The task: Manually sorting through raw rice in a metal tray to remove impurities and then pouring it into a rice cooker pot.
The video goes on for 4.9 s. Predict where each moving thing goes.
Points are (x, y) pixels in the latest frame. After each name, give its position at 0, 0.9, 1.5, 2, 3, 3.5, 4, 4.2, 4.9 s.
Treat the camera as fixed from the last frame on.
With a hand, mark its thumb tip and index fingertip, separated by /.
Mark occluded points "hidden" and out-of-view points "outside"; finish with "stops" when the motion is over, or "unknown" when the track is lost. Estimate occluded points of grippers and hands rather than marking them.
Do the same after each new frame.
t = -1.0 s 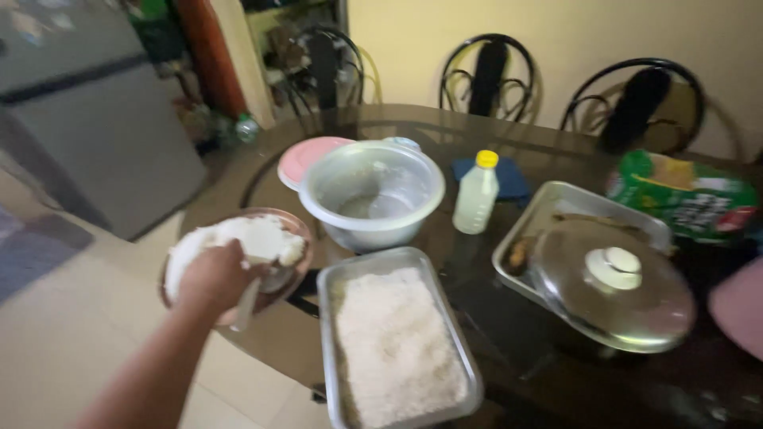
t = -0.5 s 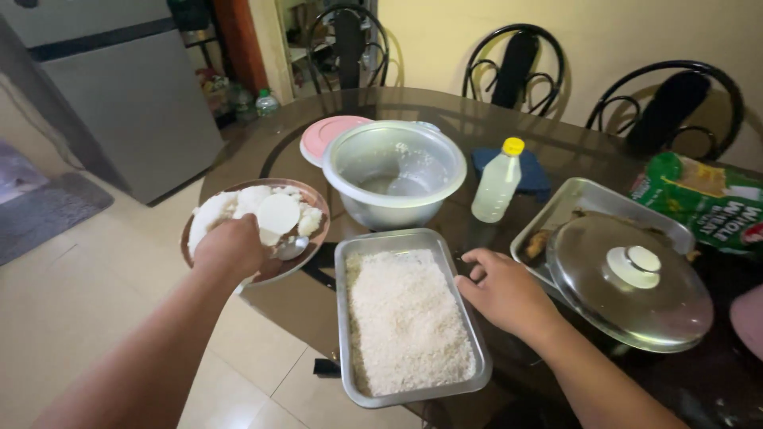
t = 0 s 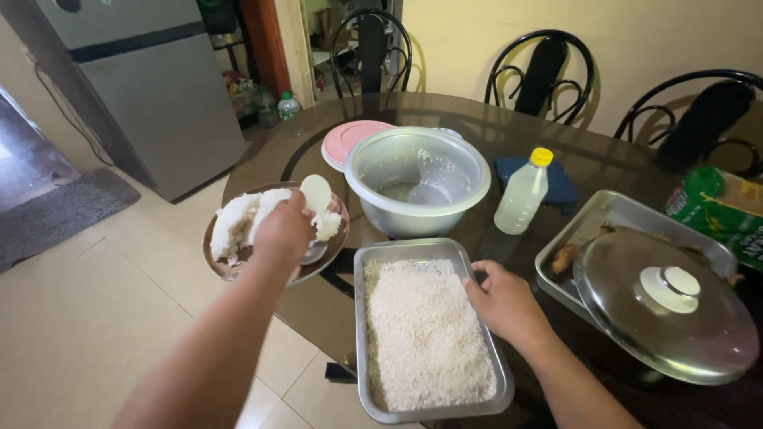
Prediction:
rectangular metal rice tray: (429, 329) (430, 324) (510, 313) (452, 189) (447, 203) (446, 202) (444, 207) (443, 203) (435, 176)
round silver rice cooker pot: (417, 180) (416, 170) (416, 179) (438, 294) (472, 322) stops
left hand: (311, 216)/(300, 209) (372, 176)/(361, 192) (360, 192)/(358, 208) (355, 256)/(356, 267) (389, 175)/(380, 177) (383, 175)/(379, 174) (380, 174)/(375, 171) (379, 169)/(374, 170) (370, 163)/(363, 164)
right hand: (465, 282)/(476, 270) (472, 277)/(474, 290) (547, 247)/(539, 261) (516, 156)/(520, 156) (505, 166)/(511, 177) (503, 164)/(514, 173) (504, 165)/(513, 173) (502, 161)/(511, 174) (490, 184)/(491, 173)

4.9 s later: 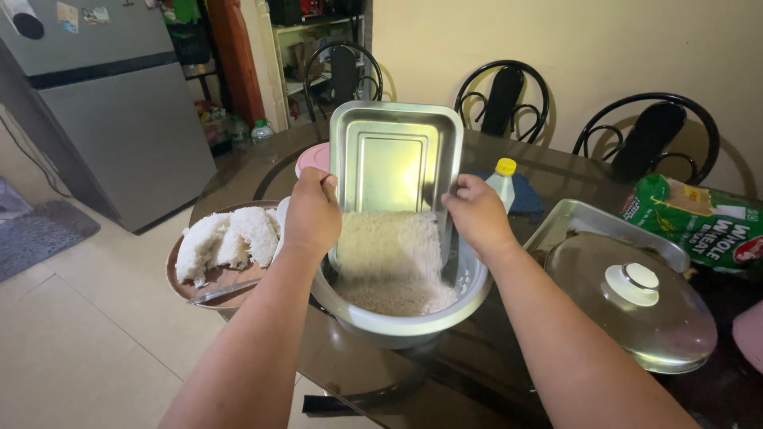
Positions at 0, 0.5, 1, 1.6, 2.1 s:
rectangular metal rice tray: (392, 191) (397, 187) (396, 185) (384, 168) (389, 159)

